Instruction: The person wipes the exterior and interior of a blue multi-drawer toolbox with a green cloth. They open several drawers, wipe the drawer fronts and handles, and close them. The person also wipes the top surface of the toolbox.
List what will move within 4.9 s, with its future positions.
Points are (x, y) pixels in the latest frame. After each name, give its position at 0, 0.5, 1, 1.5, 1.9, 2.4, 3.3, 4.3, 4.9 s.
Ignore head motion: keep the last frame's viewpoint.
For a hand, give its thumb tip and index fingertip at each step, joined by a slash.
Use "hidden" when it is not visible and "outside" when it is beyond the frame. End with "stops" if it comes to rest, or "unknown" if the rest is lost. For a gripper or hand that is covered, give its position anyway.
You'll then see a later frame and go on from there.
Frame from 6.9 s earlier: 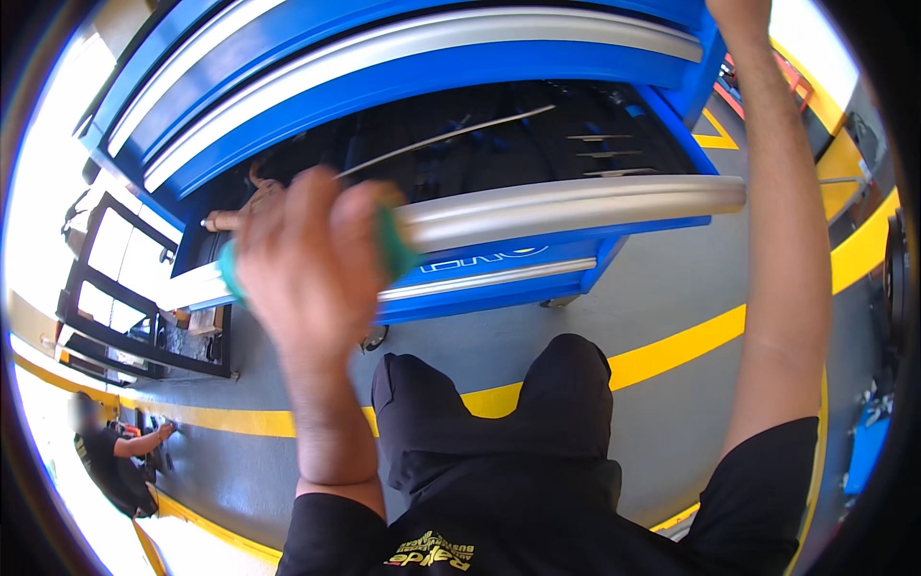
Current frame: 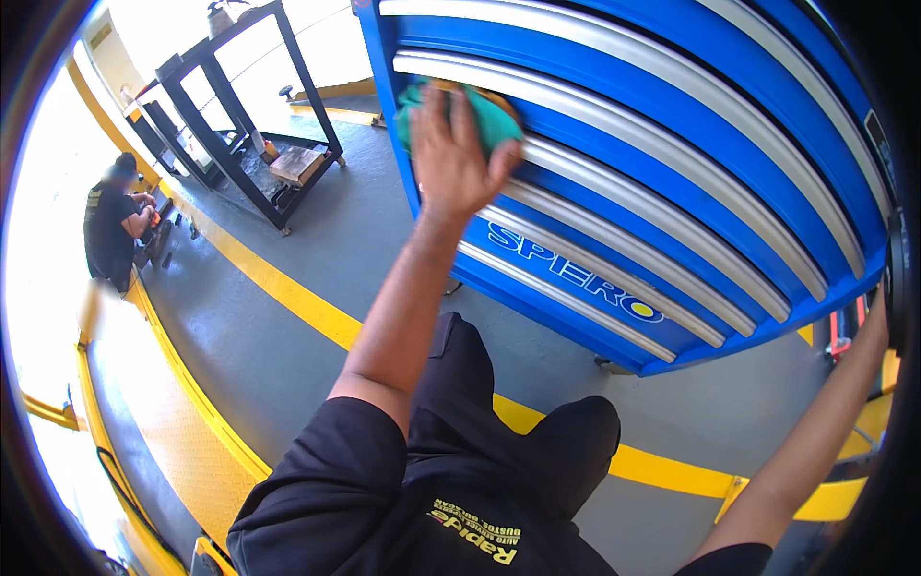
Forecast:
green and yellow cloth: (460, 122) (598, 184) (756, 286) (598, 189) (616, 190) (704, 320) (719, 362) (730, 366) (721, 337)
blue drawer with screwdrivers and hammers: (612, 190) (612, 190) (612, 190) (614, 191) (624, 197) (606, 256) (619, 273) (600, 263) (601, 269)
left hand: (511, 137)/(452, 88) (671, 214)/(610, 145) (754, 313)/(784, 298) (599, 207)/(629, 199) (622, 213)/(639, 209) (749, 355)/(753, 333) (745, 370)/(753, 337) (758, 385)/(764, 342) (755, 376)/(763, 361)

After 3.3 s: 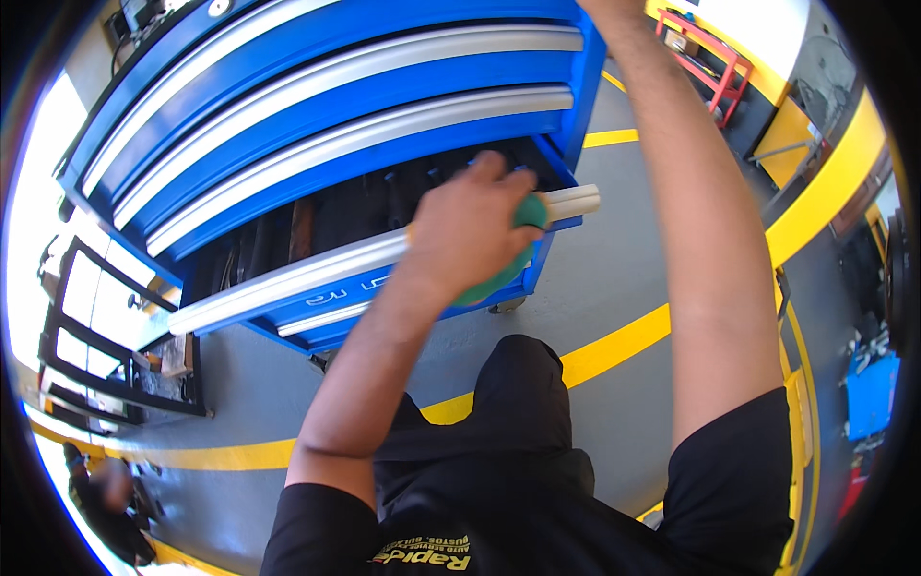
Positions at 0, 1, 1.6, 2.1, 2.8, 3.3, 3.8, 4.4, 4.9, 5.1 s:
green and yellow cloth: (504, 245) (528, 234) (497, 222) (444, 304) (357, 283) (329, 263) (172, 341) (269, 321) (270, 357) (293, 351)
blue drawer with screwdrivers and hammers: (381, 256) (368, 261) (362, 268) (388, 296) (343, 275) (342, 271) (333, 286) (361, 315) (377, 347) (376, 344)
left hand: (536, 226)/(517, 196) (574, 221)/(542, 187) (565, 217)/(560, 200) (435, 287)/(432, 258) (366, 282)/(329, 269) (329, 258)/(302, 268) (152, 335)/(161, 334) (248, 303)/(233, 300) (263, 326)/(251, 330) (277, 321)/(262, 343)
right hand: outside (601, 166)/(602, 146) (567, 186)/(570, 162) (449, 276)/(461, 236) (412, 228)/(438, 227) (399, 230)/(431, 234) (399, 235)/(432, 241) (412, 268)/(444, 273) (429, 306)/(459, 305) (426, 303)/(458, 305)

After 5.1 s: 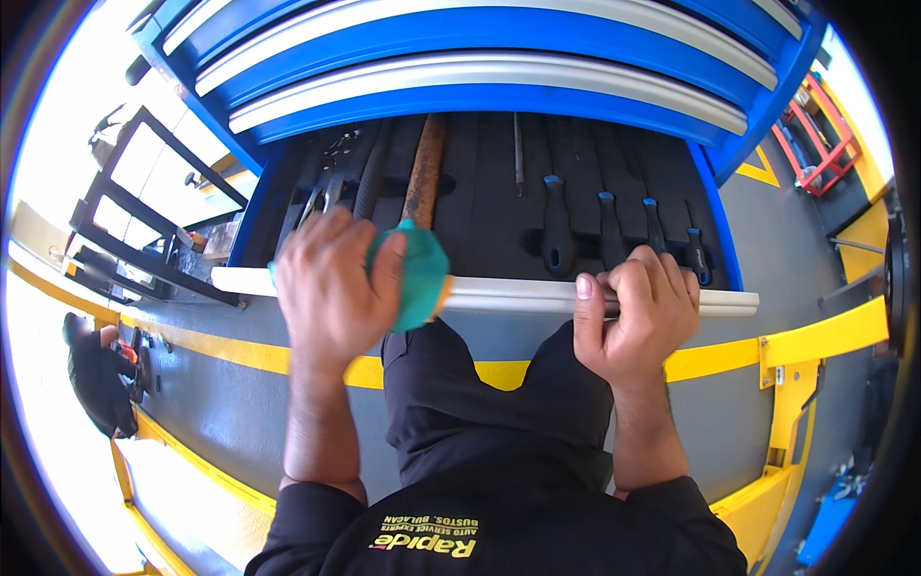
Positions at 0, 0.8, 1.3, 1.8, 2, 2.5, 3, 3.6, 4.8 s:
green and yellow cloth: (403, 276) (239, 377) (473, 398) (310, 211) (523, 184) (301, 170) (504, 189) (437, 200) (352, 194)
blue drawer with screwdrivers and hammers: (486, 294) (487, 440) (502, 397) (500, 224) (500, 182) (497, 175) (500, 179) (497, 156) (487, 141)
left hand: (397, 236)/(366, 255) (216, 374)/(219, 365) (496, 399)/(422, 385) (292, 196)/(285, 204) (540, 175)/(511, 158) (285, 155)/(280, 165) (527, 197)/(476, 163) (476, 213)/(419, 184) (422, 197)/(355, 176)
right hand: (581, 276)/(610, 291) (561, 463)/(588, 442) (573, 404)/(596, 395) (622, 240)/(628, 207) (617, 189)/(619, 164) (621, 177)/(615, 165) (638, 191)/(634, 177) (618, 185)/(623, 160) (611, 202)/(635, 169)

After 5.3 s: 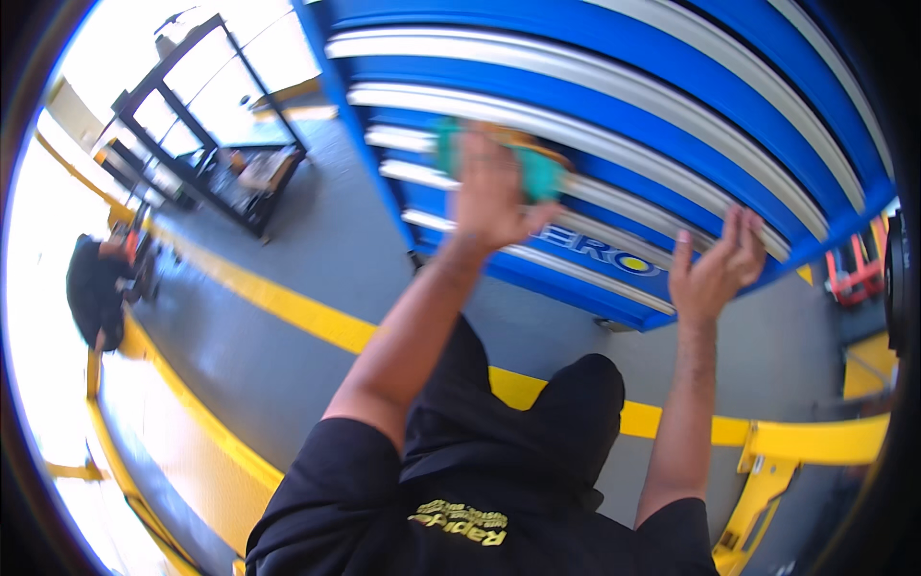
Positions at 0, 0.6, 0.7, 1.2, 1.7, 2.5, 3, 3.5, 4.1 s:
green and yellow cloth: (499, 161) (687, 235) (643, 220) (665, 220) (718, 250) (715, 255) (730, 263) (666, 232) (472, 165)
left hand: (559, 209)/(501, 141) (686, 278)/(711, 232) (660, 268)/(675, 206) (600, 200)/(618, 183) (433, 190)/(434, 177) (536, 285)/(538, 279) (472, 302)/(468, 290) (437, 260)/(437, 256) (457, 256)/(455, 253)
right hand: (687, 228)/(735, 204) (694, 268)/(720, 238) (677, 272)/(697, 239) (615, 203)/(645, 176) (695, 232)/(726, 221) (712, 251)/(730, 241) (717, 252)/(750, 247) (637, 237)/(665, 205) (460, 188)/(457, 145)

